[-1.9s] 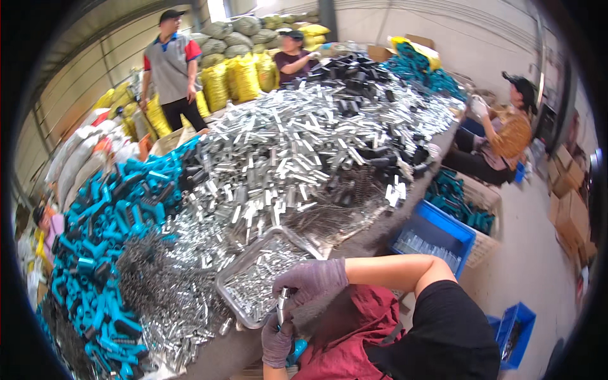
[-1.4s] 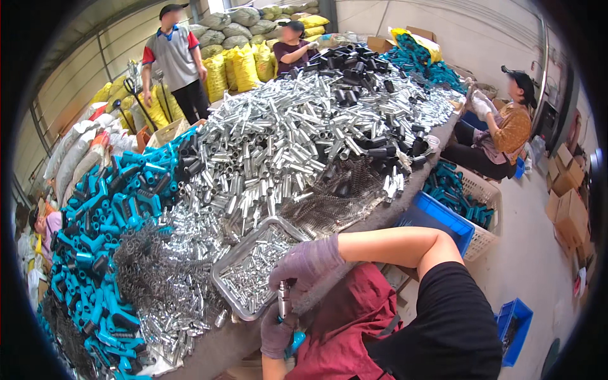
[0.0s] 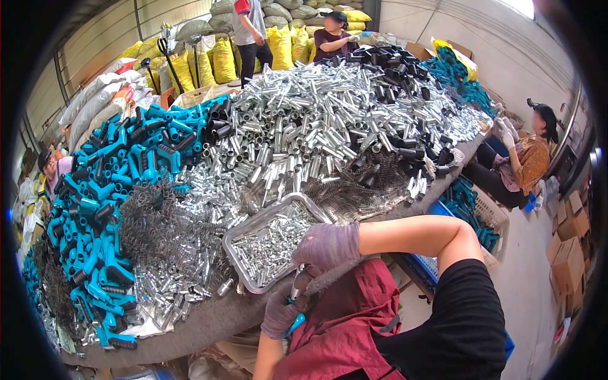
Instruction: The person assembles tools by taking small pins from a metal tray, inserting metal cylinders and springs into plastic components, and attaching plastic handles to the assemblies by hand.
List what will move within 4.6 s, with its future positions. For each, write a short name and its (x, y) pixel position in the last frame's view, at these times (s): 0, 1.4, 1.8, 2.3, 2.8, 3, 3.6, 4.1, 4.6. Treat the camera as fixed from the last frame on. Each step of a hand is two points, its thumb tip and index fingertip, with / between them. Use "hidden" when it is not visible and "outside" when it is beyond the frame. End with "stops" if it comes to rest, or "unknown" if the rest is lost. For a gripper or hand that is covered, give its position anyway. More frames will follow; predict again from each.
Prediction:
right hand: (313, 286)/(307, 265) (309, 289)/(301, 277) (311, 289)/(302, 278) (309, 285)/(303, 279) (315, 278)/(303, 265) (316, 280)/(301, 269) (316, 279)/(308, 263) (318, 279)/(306, 266) (324, 280)/(311, 264)

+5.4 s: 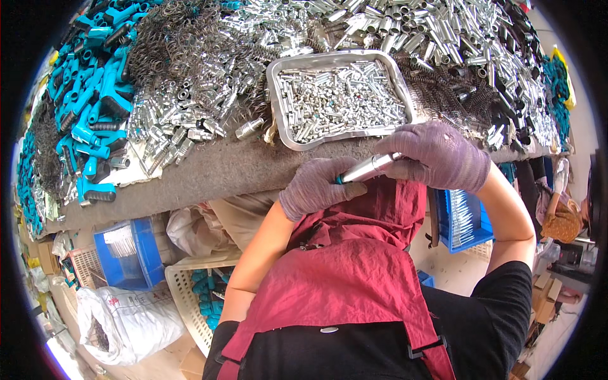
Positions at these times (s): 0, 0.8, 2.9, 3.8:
teal spray gun with metal nozzle: (346, 177) (346, 178) (312, 201) (352, 208)
left hand: (363, 192)/(362, 171) (364, 194)/(362, 174) (279, 183)/(284, 183) (353, 212)/(359, 212)
right hand: (390, 178)/(381, 151) (394, 177)/(386, 152) (360, 230)/(342, 196) (358, 222)/(357, 205)

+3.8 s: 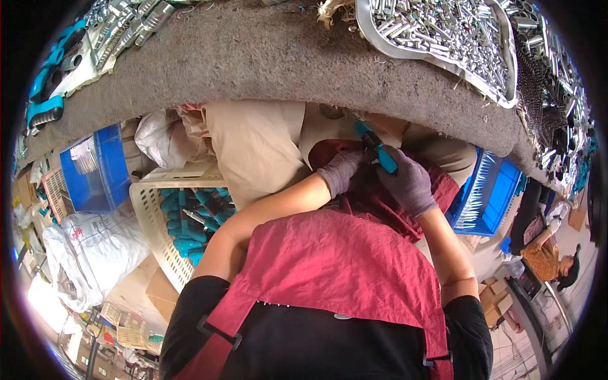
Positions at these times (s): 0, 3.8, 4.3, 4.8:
teal spray gun with metal nozzle: (376, 147) (212, 264) hidden hidden
left hand: (374, 151)/(380, 153) (222, 261)/(223, 257) (204, 161)/(180, 139) unknown
right hand: (381, 169)/(386, 147) (285, 213)/(278, 197) (370, 155)/(367, 116) unknown

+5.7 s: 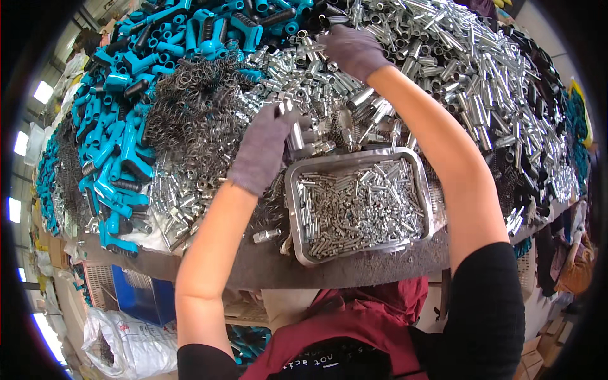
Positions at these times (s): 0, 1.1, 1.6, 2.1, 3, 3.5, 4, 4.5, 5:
slotted metal cylinder: (294, 131) (220, 288) (224, 286) (238, 277) (373, 290) (390, 294) (389, 294) (388, 295) (394, 290)
coil spring: hidden hidden hidden (385, 279) (389, 264) (405, 272) (402, 275) (403, 276) (422, 262)
left hand: (287, 100)/(299, 111) (223, 282)/(215, 277) (204, 275)/(204, 267) (220, 275)/(228, 269) (370, 310)/(373, 290) (392, 313)/(384, 295) (385, 303)/(380, 297) (383, 308)/(379, 300) (395, 319)/(393, 290)
right hand: (331, 47)/(327, 43) (342, 116)/(347, 108) (415, 168)/(395, 165) (418, 259)/(400, 258) (448, 275)/(447, 266) (468, 295)/(467, 298) (463, 292)/(466, 298) (465, 290)/(469, 290) (408, 309)/(405, 301)

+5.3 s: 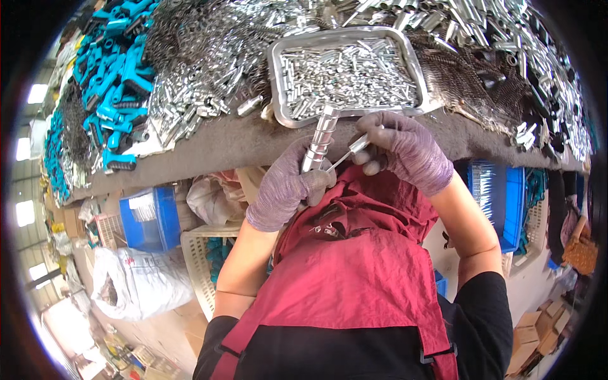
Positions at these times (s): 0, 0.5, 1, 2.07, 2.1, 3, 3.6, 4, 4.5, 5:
slotted metal cylinder: (318, 144) (323, 158) (346, 165) (244, 105) (244, 106) (252, 122) (256, 121) (255, 129) (244, 111) (284, 167)
coil spring: (332, 107) (344, 130) (370, 143) (247, 75) (248, 80) (267, 102) (271, 103) (262, 95) (250, 85) (300, 133)
thin metal rod with thick end: (351, 150) (408, 101) (380, 133) hidden hidden hidden hidden hidden hidden hidden
teal plastic handle: hidden hidden hidden hidden hidden outside outside outside (256, 26) (359, 93)
left hand: (331, 177)/(328, 142) (322, 173)/(320, 161) (343, 180)/(341, 162) (245, 124)/(242, 118) (244, 124)/(235, 114) (252, 139)/(245, 122) (250, 138)/(247, 127) (249, 148)/(244, 131) (233, 123)/(244, 115) (269, 172)/(288, 169)
right hand: (370, 129)/(358, 131) (450, 78)/(438, 72) (404, 105)/(392, 107) outside outside outside outside outside outside (346, 24)/(354, 54)

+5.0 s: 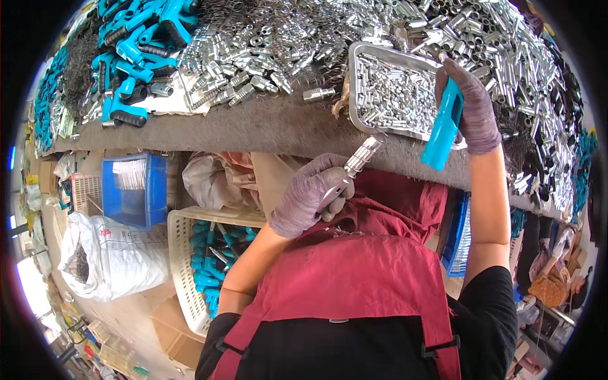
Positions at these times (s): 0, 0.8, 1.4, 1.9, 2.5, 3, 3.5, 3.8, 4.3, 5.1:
slotted metal cylinder: (353, 166) (360, 206) (379, 203) (384, 197) (372, 210) (379, 200) (357, 158) (360, 158) (355, 170) (345, 191)
coil spring: (378, 139) (386, 177) (405, 187) (411, 177) hidden hidden hidden hidden hidden hidden
teal plastic handle: (444, 125) (398, 221) (416, 224) (458, 177) (414, 186) (393, 190) (364, 145) (367, 148) (382, 196) (352, 158)
left hand: (343, 168)/(350, 168) (359, 195)/(361, 205) (378, 207)/(368, 205) (381, 196)/(375, 197) (382, 201)/(374, 205) (396, 207)/(395, 182) (363, 163)/(359, 159) (372, 162)/(371, 160) (384, 211)/(376, 181) (342, 162)/(360, 189)
right hand: (448, 66)/(439, 89) (392, 178)/(381, 181) (413, 182)/(404, 186) (494, 152)/(485, 142) (437, 149)/(426, 150) (408, 152)/(409, 160) (396, 107)/(391, 97) (381, 151)/(379, 141) (390, 209)/(391, 181) (409, 106)/(410, 102)

